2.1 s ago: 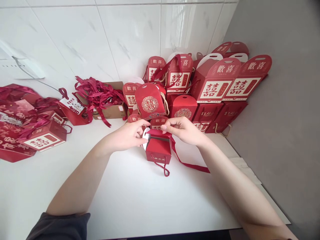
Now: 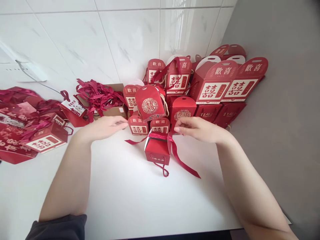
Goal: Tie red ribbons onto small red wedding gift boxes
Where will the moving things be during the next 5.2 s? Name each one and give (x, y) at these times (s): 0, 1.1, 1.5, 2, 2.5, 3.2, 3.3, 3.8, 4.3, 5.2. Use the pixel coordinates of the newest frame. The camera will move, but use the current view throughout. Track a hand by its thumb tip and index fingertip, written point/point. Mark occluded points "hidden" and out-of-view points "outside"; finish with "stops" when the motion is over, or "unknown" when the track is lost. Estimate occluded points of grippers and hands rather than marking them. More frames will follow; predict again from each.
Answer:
small red gift box with cord handles: (158, 149) (159, 149) (155, 147) (153, 147) (152, 142) (150, 130) (151, 129) (152, 129) (155, 144) (164, 139)
red satin ribbon: (169, 137) (160, 141) (160, 133) (157, 120) (163, 104) (160, 87) (162, 86) (162, 88) (164, 91) (168, 91)
right hand: (175, 130)/(179, 133) (162, 144)/(171, 143) (162, 130)/(173, 135) (159, 108)/(157, 112) (180, 94)/(172, 99) (165, 76)/(164, 97) (166, 75)/(164, 97) (173, 63)/(168, 74) (169, 66)/(172, 75) (173, 61)/(176, 74)

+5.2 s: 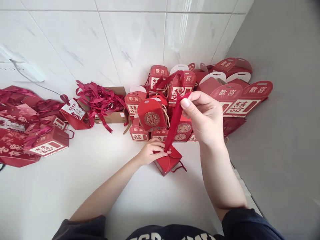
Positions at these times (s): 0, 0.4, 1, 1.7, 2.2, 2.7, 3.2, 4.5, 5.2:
red satin ribbon: (174, 124) (174, 134) (192, 142) (170, 128) (172, 144) (171, 145) (172, 145) (172, 148) (173, 145)
left hand: (168, 156)/(171, 152) (169, 167)/(171, 153) (170, 166)/(170, 155) (172, 161)/(173, 160) (172, 162)/(171, 162) (172, 162)/(172, 161) (172, 164)/(171, 162) (169, 165)/(172, 162) (166, 154)/(169, 155)
right hand: (182, 98)/(183, 106) (180, 119)/(182, 124) (204, 130)/(205, 132) (184, 115)/(182, 113) (172, 153)/(169, 151) (172, 150)/(170, 153) (171, 153)/(172, 156) (177, 148)/(177, 152) (179, 148)/(180, 150)

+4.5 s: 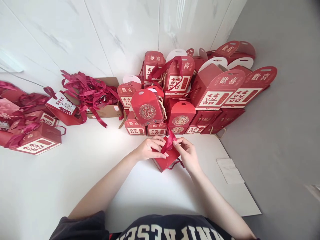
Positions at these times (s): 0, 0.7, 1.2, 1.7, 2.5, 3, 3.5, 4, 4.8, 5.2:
red satin ribbon: (169, 141) (169, 139) (168, 133) (179, 121) (172, 117) (183, 118) (174, 125) (174, 123) (178, 123) (182, 121)
left hand: (166, 159)/(169, 156) (163, 148)/(165, 149) (168, 130)/(171, 132) (169, 88)/(176, 88) (180, 95)/(165, 100) (175, 128)/(169, 118) (166, 156)/(169, 151) (167, 158)/(173, 151) (167, 155)/(176, 154) (172, 157)/(174, 155)
right hand: (174, 142)/(174, 146) (176, 141)/(177, 144) (175, 128)/(171, 126) (192, 94)/(197, 75) (183, 98)/(174, 100) (195, 88)/(188, 106) (182, 95)/(177, 109) (182, 91)/(175, 105) (188, 92)/(179, 105) (193, 90)/(185, 104)

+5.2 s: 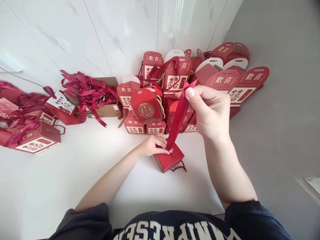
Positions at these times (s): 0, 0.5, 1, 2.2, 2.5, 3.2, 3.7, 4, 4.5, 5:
red satin ribbon: (178, 118) (173, 121) (170, 127) (173, 141) (156, 165) (162, 154) (161, 160) (161, 160) (169, 162) (159, 162)
left hand: (170, 155)/(172, 153) (171, 152)/(171, 151) (171, 152)/(169, 153) (173, 152)/(164, 156) (169, 152)/(164, 154) (167, 158)/(163, 160) (164, 156)/(166, 156) (165, 158)/(168, 157) (163, 154)/(166, 154) (162, 150)/(164, 151)
right hand: (188, 88)/(181, 102) (190, 110)/(187, 108) (170, 145)/(169, 145) (149, 170)/(146, 174) (162, 154)/(160, 152) (170, 151)/(175, 152) (172, 163)/(171, 165) (172, 164)/(171, 165) (174, 148)/(169, 150) (172, 148)/(171, 148)

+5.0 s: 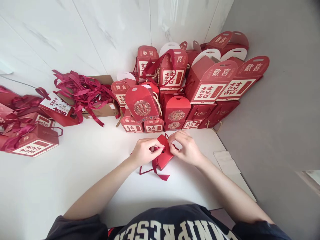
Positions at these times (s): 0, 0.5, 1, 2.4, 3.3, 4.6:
red satin ribbon: (158, 161) (157, 160) (158, 158) (177, 150) (167, 152) (162, 151)
left hand: (160, 148)/(162, 149) (160, 148)/(161, 151) (160, 149)/(162, 152) (162, 150)/(163, 153) (162, 152)/(164, 155) (156, 152)/(148, 159)
right hand: (170, 146)/(169, 145) (171, 151)/(166, 146) (172, 149)/(165, 146) (191, 135)/(188, 133) (168, 148)/(167, 144) (175, 143)/(175, 143)

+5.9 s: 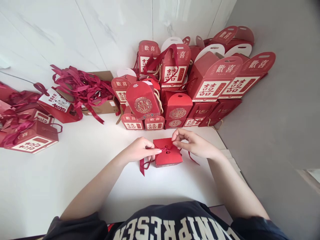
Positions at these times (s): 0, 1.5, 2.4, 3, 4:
small red gift box with cord handles: (167, 153) (167, 150) (165, 160) (163, 156) (162, 157)
red satin ribbon: (166, 149) (165, 147) (164, 154) (161, 152) (158, 152)
left hand: (162, 151)/(153, 160) (156, 150)/(151, 155) (161, 163)/(158, 163) (162, 154)/(160, 153) (162, 152)/(157, 150)
right hand: (174, 143)/(175, 143) (176, 143)/(178, 149) (173, 148)/(179, 153) (176, 152)/(172, 154) (163, 148)/(164, 148)

